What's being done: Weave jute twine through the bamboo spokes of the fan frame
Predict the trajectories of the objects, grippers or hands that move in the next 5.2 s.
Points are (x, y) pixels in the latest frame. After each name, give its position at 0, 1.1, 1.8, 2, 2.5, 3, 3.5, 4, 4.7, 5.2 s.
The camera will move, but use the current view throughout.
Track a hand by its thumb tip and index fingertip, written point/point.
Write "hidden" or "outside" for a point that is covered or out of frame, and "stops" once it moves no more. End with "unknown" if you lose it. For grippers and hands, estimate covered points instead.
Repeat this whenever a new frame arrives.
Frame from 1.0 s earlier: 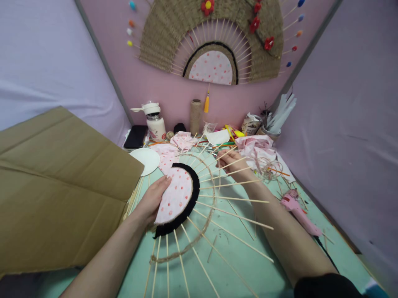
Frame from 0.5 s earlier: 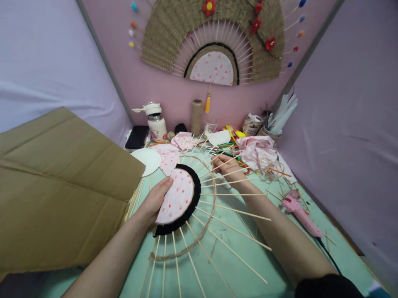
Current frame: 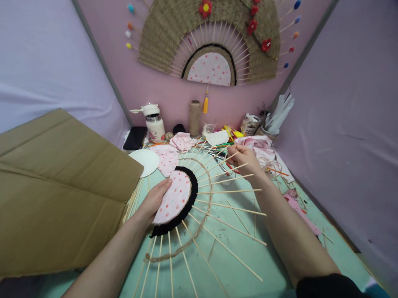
bamboo-spoke fan frame with pink dotted center: (190, 204) (190, 205) (198, 217) (196, 214) (194, 214) (193, 214) (196, 219) (198, 223) (199, 224) (200, 227)
jute twine strand: (228, 156) (237, 149) (209, 163) (212, 163) (226, 160) (238, 155) (225, 163) (210, 165) (230, 156) (233, 153)
left hand: (173, 181)/(177, 180) (174, 181)/(178, 181) (184, 189)/(187, 186) (181, 187)/(185, 184) (180, 186)/(182, 183) (179, 185)/(182, 183) (182, 189)/(185, 187) (184, 194)/(188, 189) (185, 195)/(189, 191) (187, 197)/(192, 193)
right hand: (227, 146)/(230, 154) (235, 141)/(239, 151) (205, 158)/(210, 168) (208, 156)/(214, 167) (223, 155)/(232, 162) (237, 151)/(243, 156) (223, 160)/(226, 164) (206, 163)/(212, 168) (228, 148)/(233, 156) (232, 145)/(234, 154)

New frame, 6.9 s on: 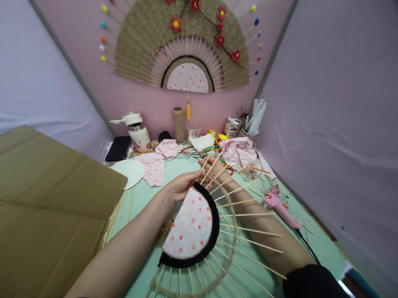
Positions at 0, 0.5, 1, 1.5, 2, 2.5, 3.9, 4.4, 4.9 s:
bamboo-spoke fan frame with pink dotted center: (208, 237) (208, 238) (211, 243) (213, 245) (207, 233) (205, 230) (204, 231) (191, 219) (186, 224)
jute twine strand: (202, 165) (214, 155) (216, 150) (207, 171) (206, 168) (211, 164) (221, 154) (205, 173) (206, 175)
left hand: (205, 170)/(210, 175) (203, 172)/(206, 173) (206, 177)/(209, 178) (207, 173)/(212, 175) (198, 164)/(192, 165) (194, 163)/(191, 166) (195, 165)/(197, 166) (181, 156)/(183, 157) (186, 169)/(189, 164)
right hand: (198, 161)/(203, 166) (213, 150)/(217, 157) (219, 151)/(221, 145) (194, 170)/(192, 171) (202, 174)/(204, 172) (210, 167)/(211, 165) (220, 155)/(221, 151) (205, 174)/(205, 176) (206, 179)/(206, 180)

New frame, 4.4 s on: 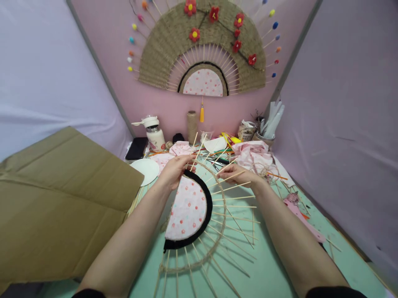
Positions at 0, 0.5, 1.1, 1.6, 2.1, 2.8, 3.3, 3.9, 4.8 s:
bamboo-spoke fan frame with pink dotted center: (204, 217) (199, 222) (200, 223) (204, 228) (199, 217) (197, 215) (198, 214) (198, 214) (195, 204)
jute twine strand: (218, 174) (219, 176) (232, 158) (240, 149) (223, 173) (221, 179) (225, 175) (237, 149) (203, 177)
left hand: (196, 156)/(197, 158) (200, 168)/(202, 164) (199, 166)/(202, 161) (204, 169)/(208, 163) (193, 161)/(197, 153) (186, 156)/(191, 147) (177, 155)/(185, 141) (178, 156)/(186, 142) (169, 152)/(175, 138)
right hand: (218, 175)/(217, 178) (219, 180)/(218, 181) (230, 157)/(234, 160) (240, 147)/(240, 150) (225, 175)/(225, 177) (223, 186)/(221, 187) (226, 180)/(225, 182) (237, 148)/(238, 150) (212, 189)/(203, 180)

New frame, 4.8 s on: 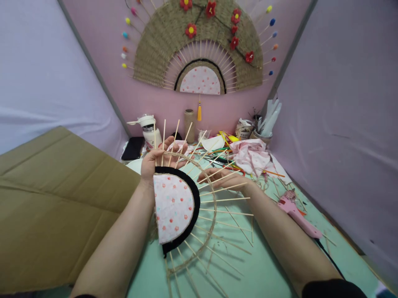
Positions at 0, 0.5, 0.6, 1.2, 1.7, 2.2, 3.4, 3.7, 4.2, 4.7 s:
bamboo-spoke fan frame with pink dotted center: (194, 204) (202, 198) (203, 199) (207, 208) (227, 187) (210, 179) (201, 184) (200, 181) (199, 172) (197, 172)
jute twine strand: (201, 177) (207, 166) (207, 166) (209, 168) (224, 156) (229, 154) (251, 146) (250, 146) (225, 164) (230, 158)
left hand: (167, 152)/(172, 137) (170, 153)/(172, 141) (171, 153)/(173, 142) (179, 158)/(181, 147) (204, 171)/(205, 168) (189, 161)/(189, 157) (185, 162)/(184, 159) (182, 160)/(183, 157) (177, 154)/(178, 151) (175, 154)/(177, 151)
right hand: (210, 189)/(202, 180) (210, 167)/(204, 165) (210, 166)/(205, 166) (212, 165)/(209, 172) (226, 151)/(225, 158) (225, 156)/(222, 155) (250, 144)/(249, 143) (249, 146)/(248, 144) (225, 167)/(221, 167) (233, 163)/(229, 160)

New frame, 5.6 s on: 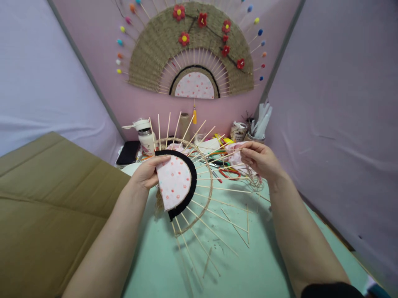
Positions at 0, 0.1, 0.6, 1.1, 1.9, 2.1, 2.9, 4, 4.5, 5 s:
bamboo-spoke fan frame with pink dotted center: (191, 178) (191, 176) (190, 170) (188, 165) (187, 168) (186, 167) (186, 159) (194, 167) (216, 144) (186, 147)
jute twine strand: (241, 151) (241, 151) (226, 156) (212, 164) (237, 151) (237, 150) (207, 167) (206, 173) (224, 161) (212, 162)
left hand: (171, 159)/(173, 156) (170, 159)/(172, 156) (166, 155)/(169, 151) (163, 152)/(165, 149) (164, 155)/(167, 151) (164, 154)/(166, 151) (162, 151)/(165, 147) (172, 155)/(173, 152) (194, 159)/(202, 171) (179, 156)/(190, 150)
right hand: (241, 150)/(241, 150) (240, 151)/(242, 151) (226, 158)/(222, 152) (214, 168)/(208, 166) (238, 150)/(235, 150) (238, 151)/(238, 151) (208, 172)/(206, 167) (208, 173)/(199, 160) (224, 158)/(219, 140) (210, 164)/(205, 153)

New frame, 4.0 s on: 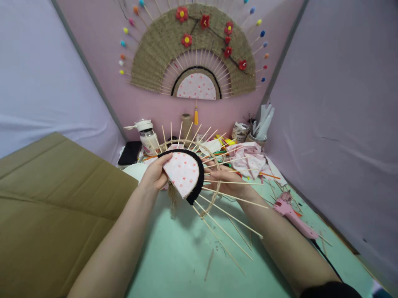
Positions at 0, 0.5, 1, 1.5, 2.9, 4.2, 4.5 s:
bamboo-spoke fan frame with pink dotted center: (197, 168) (219, 145) (188, 148) (179, 143) (167, 139) (134, 132) (167, 139)
jute twine strand: (209, 174) (227, 162) (214, 163) (212, 158) (221, 157) (253, 164) (218, 162)
left hand: (174, 156)/(175, 153) (196, 160)/(204, 172) (181, 157)/(192, 151) (171, 154)/(182, 150) (161, 150)/(172, 146) (124, 141)/(136, 127) (160, 148)/(176, 141)
right hand: (211, 174)/(201, 161) (227, 159)/(222, 141) (213, 165)/(208, 154) (215, 163)/(208, 157) (221, 158)/(218, 158) (248, 164)/(249, 154) (218, 173)/(213, 155)

